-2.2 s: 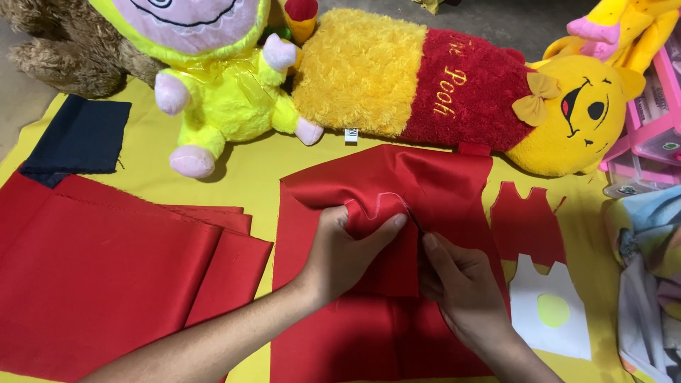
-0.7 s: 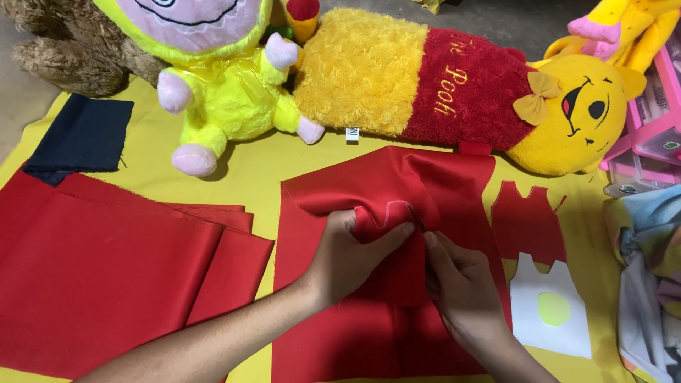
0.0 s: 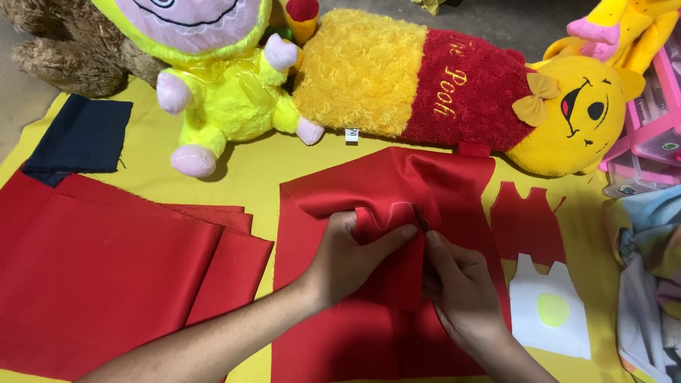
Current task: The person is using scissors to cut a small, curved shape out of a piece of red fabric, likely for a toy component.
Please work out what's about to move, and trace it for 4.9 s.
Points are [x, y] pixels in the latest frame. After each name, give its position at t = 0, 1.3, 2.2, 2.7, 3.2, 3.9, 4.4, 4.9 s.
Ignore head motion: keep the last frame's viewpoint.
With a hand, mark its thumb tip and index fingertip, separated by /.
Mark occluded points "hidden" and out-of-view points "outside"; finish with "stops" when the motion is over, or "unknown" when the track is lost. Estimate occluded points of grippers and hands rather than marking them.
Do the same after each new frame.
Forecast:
small black scissors: [425, 230] [421, 228] [418, 224] [424, 236] [447, 226] [441, 241] [426, 252] [423, 232]
left hand: [411, 227]/[383, 253] [401, 215]/[372, 246] [395, 204]/[370, 226] [397, 216]/[396, 213] [382, 193]/[396, 202] [399, 210]/[406, 204] [378, 209]/[379, 183] [399, 212]/[398, 203]
right hand: [432, 236]/[432, 270] [426, 237]/[431, 269] [430, 235]/[439, 263] [442, 238]/[438, 278] [459, 239]/[438, 229] [417, 248]/[420, 255] [425, 251]/[408, 253] [433, 235]/[438, 269]

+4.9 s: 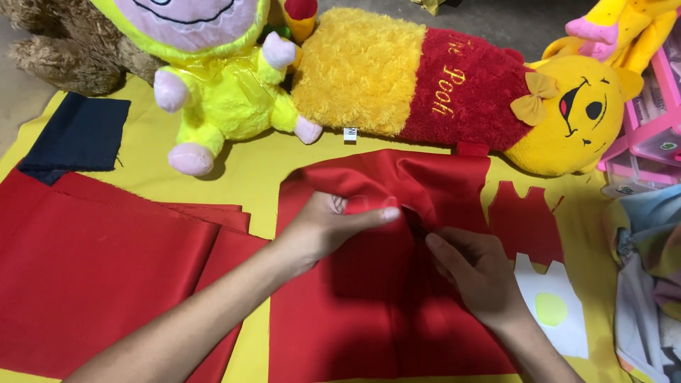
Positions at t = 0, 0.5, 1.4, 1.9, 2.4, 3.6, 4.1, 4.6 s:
small black scissors: [422, 233] [414, 248] [417, 248] [411, 252] [409, 252] [409, 250] [429, 224] [478, 225]
left hand: [398, 213]/[397, 204] [391, 221]/[396, 222] [394, 247]/[404, 238] [391, 249]/[402, 244] [392, 251]/[399, 242] [389, 245]/[396, 242] [378, 197]/[377, 206] [395, 230]/[397, 221]
right hand: [432, 237]/[438, 270] [424, 254]/[438, 290] [425, 247]/[443, 283] [419, 250]/[449, 286] [418, 248]/[449, 284] [417, 250]/[447, 285] [438, 227]/[436, 251] [456, 234]/[447, 216]

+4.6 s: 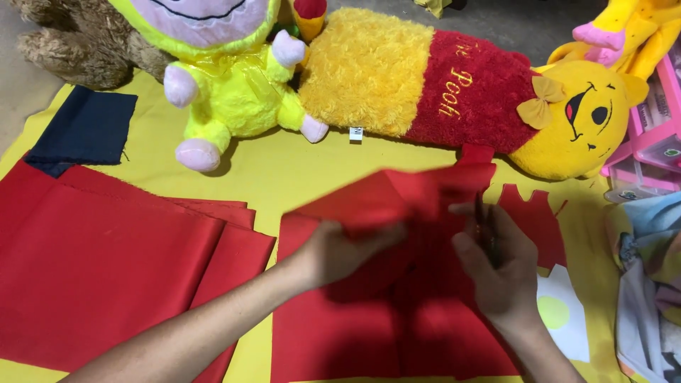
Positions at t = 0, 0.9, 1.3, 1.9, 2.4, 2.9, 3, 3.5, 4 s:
red fabric sheet with chalk outline: [392, 271] [394, 291] [403, 295] [390, 276] [384, 263] [386, 263] [386, 263] [387, 262] [386, 268]
small black scissors: [483, 228] [463, 233] [468, 223] [448, 219] [429, 254] [440, 251] [439, 255] [421, 237] [419, 239]
left hand: [401, 230]/[402, 222] [430, 266]/[412, 248] [431, 268]/[399, 257] [405, 255]/[414, 248] [400, 231]/[398, 214] [395, 226]/[401, 209] [395, 226]/[401, 206] [397, 223]/[402, 197] [400, 238]/[408, 212]
right hand: [462, 236]/[452, 218] [438, 226]/[450, 250] [440, 221]/[443, 240] [441, 229]/[427, 222] [424, 258]/[411, 245] [422, 251]/[414, 237] [419, 253]/[411, 241] [430, 241]/[424, 271] [432, 235]/[444, 276]

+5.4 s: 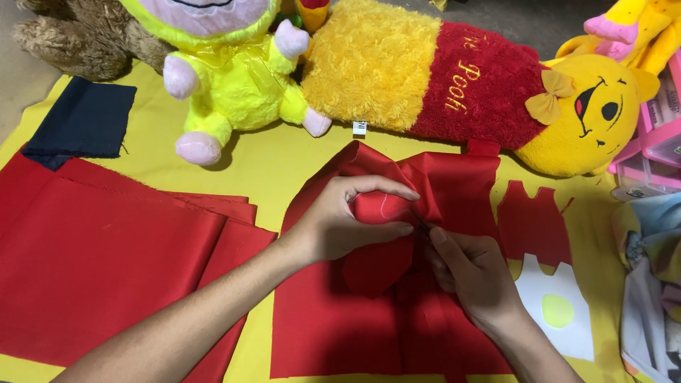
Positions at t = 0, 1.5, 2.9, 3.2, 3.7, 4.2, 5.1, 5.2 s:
red fabric sheet with chalk outline: [392, 264] [392, 268] [390, 280] [391, 282] [391, 288] [391, 286] [387, 282] [387, 280]
small black scissors: [424, 228] [420, 237] [409, 259] [407, 263] [402, 268] [403, 263] [402, 259] [403, 257]
left hand: [409, 229]/[416, 200] [402, 247]/[414, 219] [387, 269]/[412, 241] [388, 273]/[413, 245] [384, 281]/[413, 252] [389, 278]/[418, 250] [398, 273]/[422, 245] [399, 268]/[422, 238]
right hand: [436, 229]/[443, 269] [432, 236]/[454, 280] [418, 258]/[454, 291] [414, 262]/[457, 288] [410, 268]/[447, 298] [410, 264]/[454, 290] [411, 261]/[451, 290] [411, 258]/[449, 291]

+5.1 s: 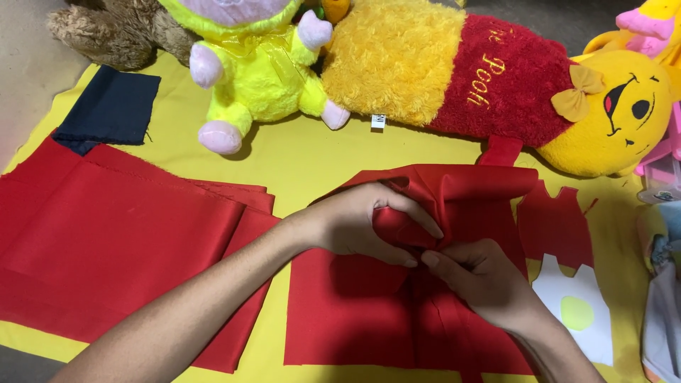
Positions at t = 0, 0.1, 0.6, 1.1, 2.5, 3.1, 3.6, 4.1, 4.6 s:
red fabric sheet with chalk outline: [404, 274] [404, 272] [408, 265] [408, 261] [406, 266] [404, 265] [404, 260] stops
small black scissors: [418, 253] [419, 252] [434, 235] [440, 230] [437, 237] [440, 232] [447, 221] [449, 216] [449, 214]
left hand: [415, 266]/[441, 238] [417, 261]/[441, 231] [430, 243]/[452, 203] [420, 235]/[430, 208] [431, 247]/[449, 193] [435, 244]/[449, 182] [425, 201]/[450, 180] [419, 189]/[438, 172] [422, 207]/[440, 179]
right hand: [426, 256]/[467, 286] [427, 253]/[465, 287] [441, 237]/[444, 276] [447, 236]/[463, 275] [443, 239]/[458, 279] [447, 238]/[446, 273] [452, 227]/[461, 266] [459, 224]/[464, 266] [460, 224]/[461, 267]

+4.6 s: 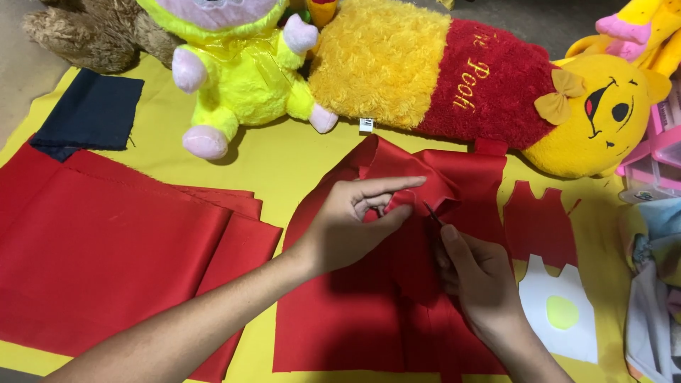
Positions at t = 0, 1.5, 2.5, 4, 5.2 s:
small black scissors: [436, 218] [436, 226] [438, 227] [429, 238] [422, 245]
left hand: [409, 211]/[426, 183] [419, 223]/[421, 185] [422, 228]/[425, 187] [406, 241]/[432, 213] [401, 251]/[433, 221]
right hand: [447, 227]/[449, 270] [441, 240]/[434, 221] [445, 235]/[430, 243] [440, 235]/[456, 275] [432, 243]/[449, 282]

